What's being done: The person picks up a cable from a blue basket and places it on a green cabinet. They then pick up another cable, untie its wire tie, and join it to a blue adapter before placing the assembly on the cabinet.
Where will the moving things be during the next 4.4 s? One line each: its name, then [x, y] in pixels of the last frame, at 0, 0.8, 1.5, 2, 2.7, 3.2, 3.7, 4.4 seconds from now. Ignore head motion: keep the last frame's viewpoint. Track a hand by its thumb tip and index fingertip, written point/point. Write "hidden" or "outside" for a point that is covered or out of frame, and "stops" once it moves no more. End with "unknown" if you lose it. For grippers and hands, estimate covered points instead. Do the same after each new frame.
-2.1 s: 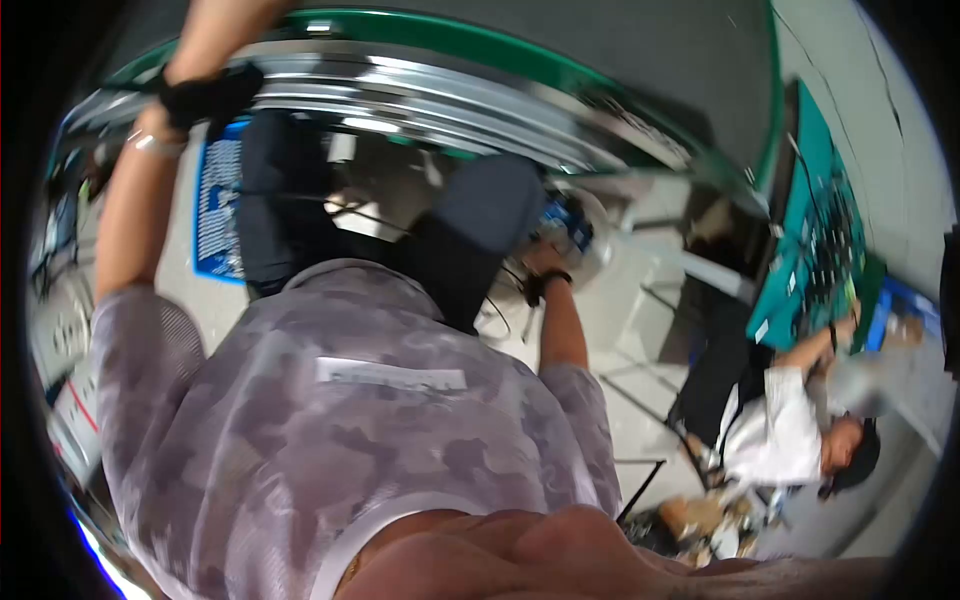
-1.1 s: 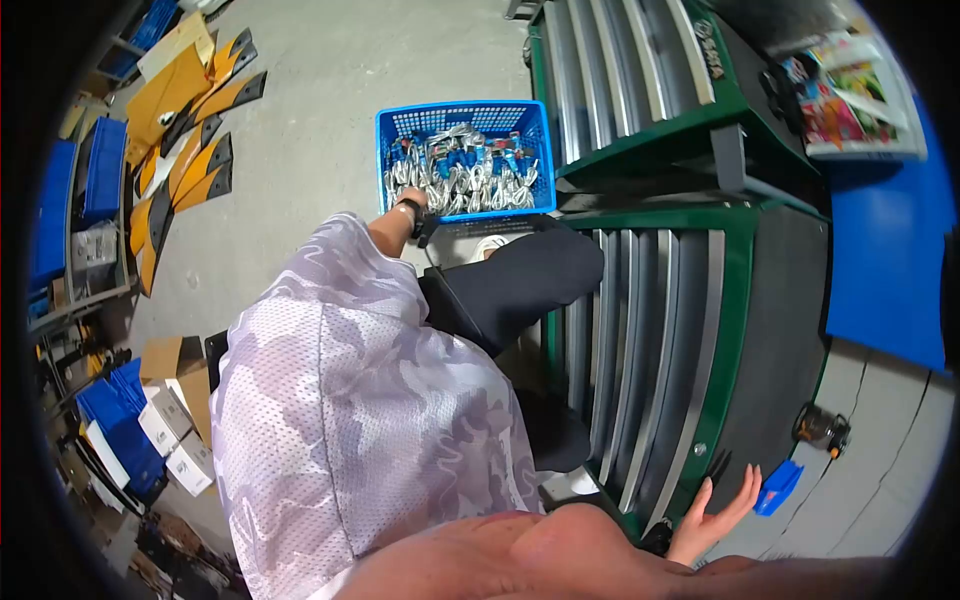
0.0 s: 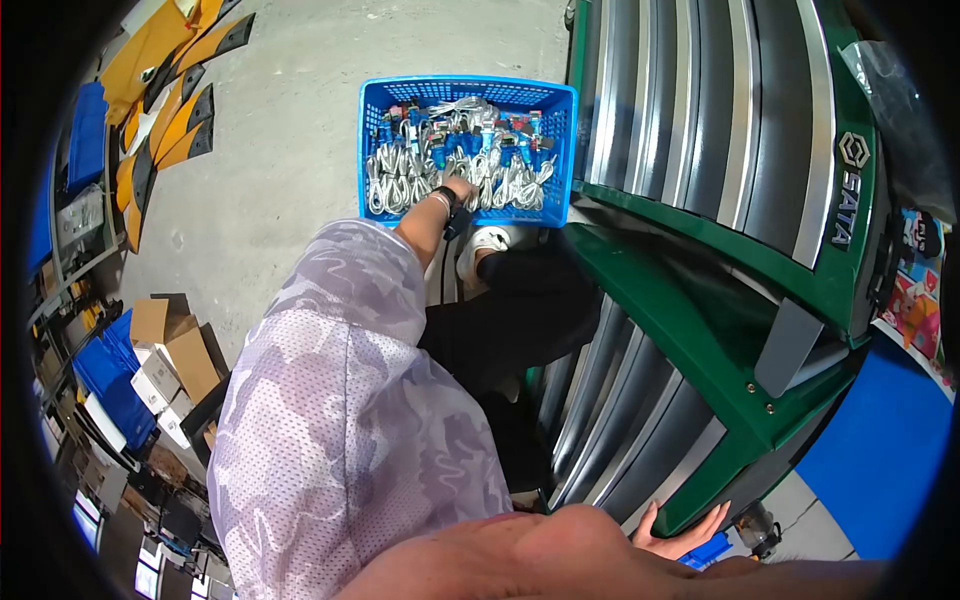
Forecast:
left hand: [476, 193]/[470, 193] [488, 197]/[458, 185] [507, 204]/[495, 194] [512, 206]/[493, 188] [502, 193]/[488, 188] [435, 191]/[417, 184] [410, 201]/[384, 187] [418, 197]/[387, 183]

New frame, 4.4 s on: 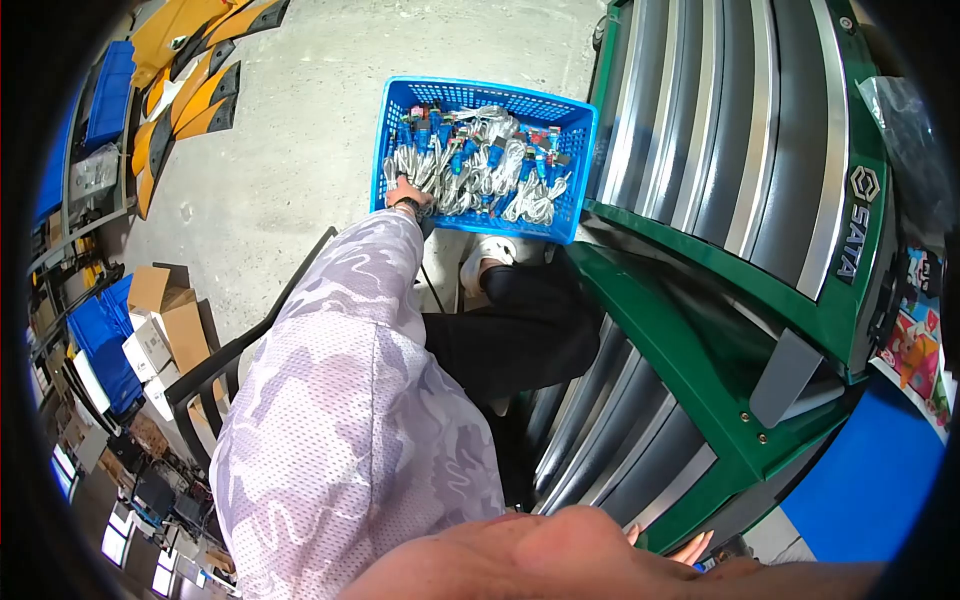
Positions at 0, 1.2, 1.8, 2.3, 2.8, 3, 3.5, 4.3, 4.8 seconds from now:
bunch of coiled silver cables with blue connectors: [408, 165] [518, 127] [820, 504] [778, 493] [775, 482] stops
coiled silver cable with blue adapter: hidden hidden hidden hidden [781, 553] [811, 564] outside outside outside
left hand: [430, 199]/[401, 182] [465, 278]/[511, 252] [775, 574]/[774, 568] [749, 564]/[749, 541] [795, 561]/[806, 548] [824, 583]/[838, 568] outside outside outside
right hand: [643, 522]/[709, 529] [636, 558]/[693, 570] outside/[700, 594] [689, 589]/[699, 582] [687, 587]/[696, 579] [688, 587]/[698, 579] outside outside outside

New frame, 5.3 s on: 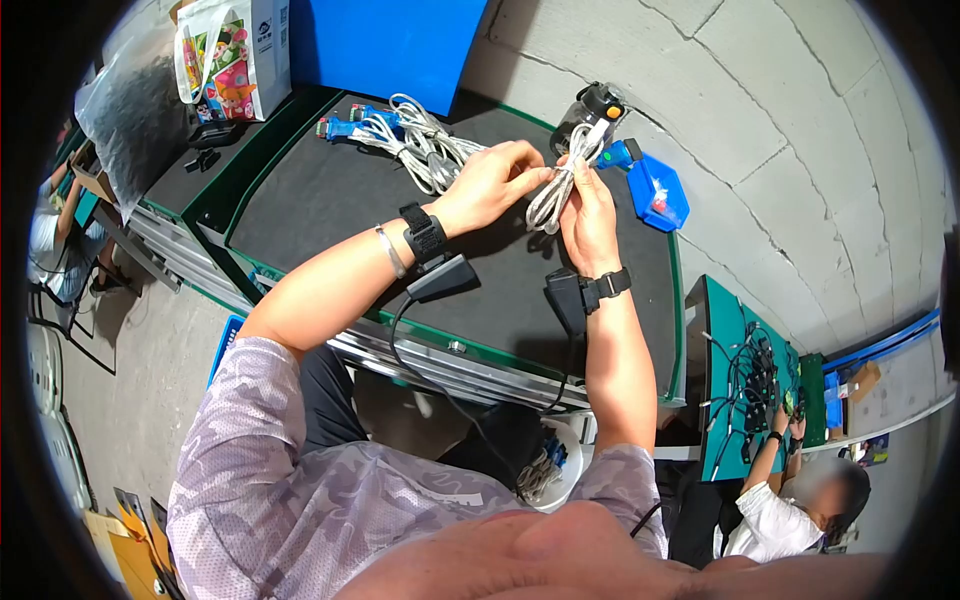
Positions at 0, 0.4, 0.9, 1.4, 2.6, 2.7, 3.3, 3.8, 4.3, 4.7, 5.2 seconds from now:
coiled silver cable with blue adapter: [567, 174] [554, 182] [549, 180] [544, 183] [565, 176] [563, 178] [558, 183] [554, 187] [557, 182] [563, 176] [555, 181]
left hand: [547, 174]/[541, 171] [542, 182]/[532, 190] [541, 184]/[528, 185] [529, 183]/[520, 193] [549, 175]/[544, 184] [552, 186]/[545, 186] [540, 184]/[549, 168] [537, 178]/[547, 167] [540, 168]/[544, 160] [541, 173]/[534, 171] [539, 171]/[538, 159]
right hand: [587, 161]/[562, 162] [561, 168]/[542, 173] [551, 169]/[536, 176] [547, 169]/[533, 174] [571, 165]/[557, 170] [572, 164]/[554, 170] [571, 166]/[548, 170] [565, 168]/[541, 179] [568, 167]/[541, 176] [575, 162]/[559, 163] [569, 162]/[549, 164]

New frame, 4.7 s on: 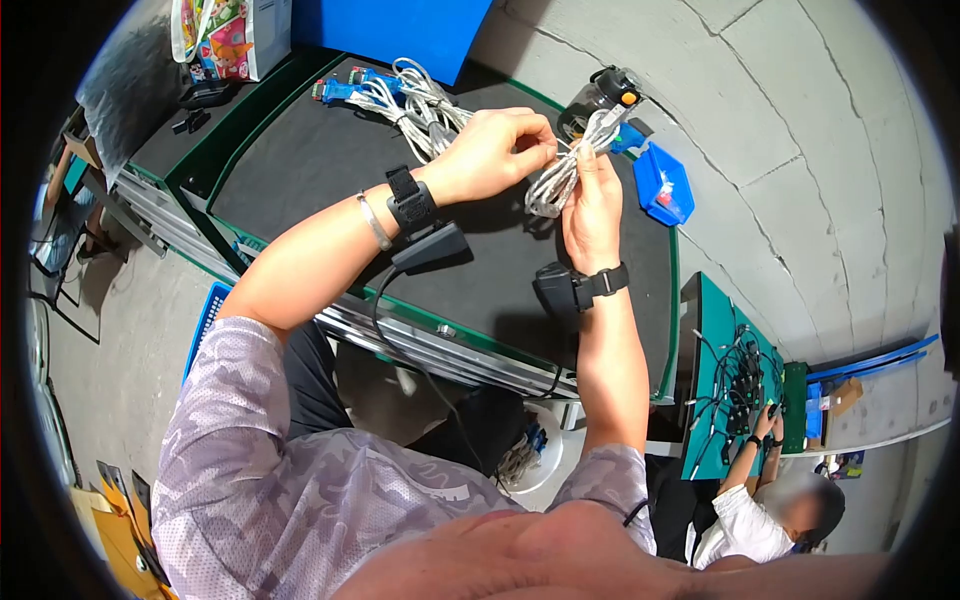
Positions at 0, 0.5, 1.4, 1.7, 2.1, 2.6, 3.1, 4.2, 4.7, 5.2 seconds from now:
left hand: [552, 153]/[544, 151] [550, 151]/[550, 138] [551, 163]/[547, 152] [553, 167]/[549, 153] [558, 169]/[537, 169] [556, 163]/[549, 159] [561, 165]/[545, 165] [567, 145]/[554, 161] [562, 135]/[542, 161] [554, 148]/[574, 126]
right hand: [590, 146]/[571, 145] [583, 144]/[561, 144] [582, 147]/[565, 147] [571, 150]/[555, 150] [561, 153]/[548, 152] [549, 173]/[552, 134] [546, 180]/[536, 181] [572, 155]/[551, 158] [576, 152]/[556, 157] [594, 148]/[571, 158]

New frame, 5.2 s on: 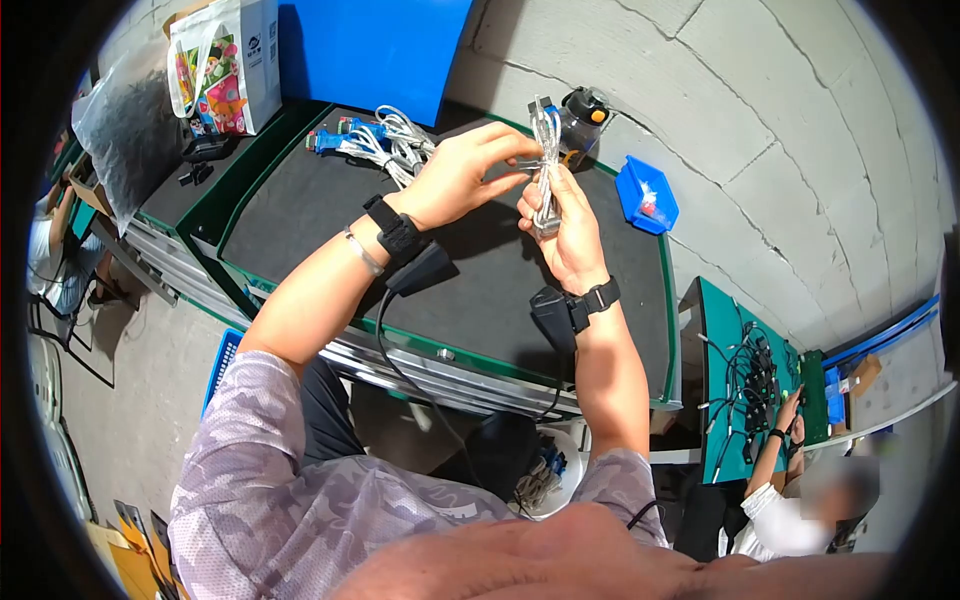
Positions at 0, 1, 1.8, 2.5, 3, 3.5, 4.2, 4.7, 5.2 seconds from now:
coiled silver cable with blue adapter: [547, 165] [528, 177] [531, 166] [529, 184] [524, 181] [526, 167] [541, 171] [519, 171] [531, 167]
left hand: [522, 172]/[536, 149] [515, 181]/[512, 169] [518, 164]/[507, 189] [510, 177]/[502, 197] [510, 177]/[514, 173] [509, 173]/[502, 178] [515, 164]/[511, 173] [510, 165]/[506, 169] [516, 170]/[507, 190]
right hand: [559, 167]/[540, 179] [539, 174]/[524, 186] [520, 184]/[514, 175] [530, 187]/[519, 153] [544, 174]/[508, 186] [524, 177]/[510, 171] [545, 170]/[527, 154] [537, 178]/[528, 163] [527, 187]/[540, 160]

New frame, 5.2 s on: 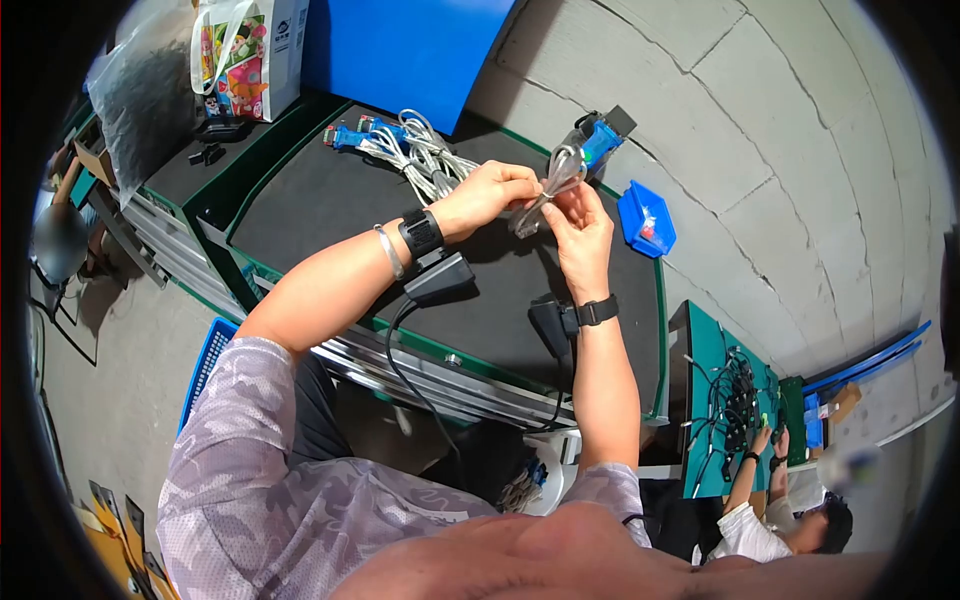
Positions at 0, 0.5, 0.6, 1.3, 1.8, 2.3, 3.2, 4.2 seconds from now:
coiled silver cable with blue adapter: [552, 187] [561, 193] [561, 196] [551, 207] [550, 201] [559, 203] [547, 187] [560, 188]
left hand: [538, 188]/[528, 207] [542, 168]/[530, 203] [541, 170]/[535, 189] [540, 203]/[546, 191] [539, 203]/[524, 200] [544, 189]/[535, 199] [539, 178]/[533, 183] [539, 177]/[552, 165]
right hand: [546, 205]/[560, 181] [548, 207]/[556, 179] [550, 206]/[556, 178] [557, 206]/[545, 181] [541, 213]/[543, 187] [557, 208]/[564, 177] [554, 197]/[541, 191] [565, 200]/[554, 186]

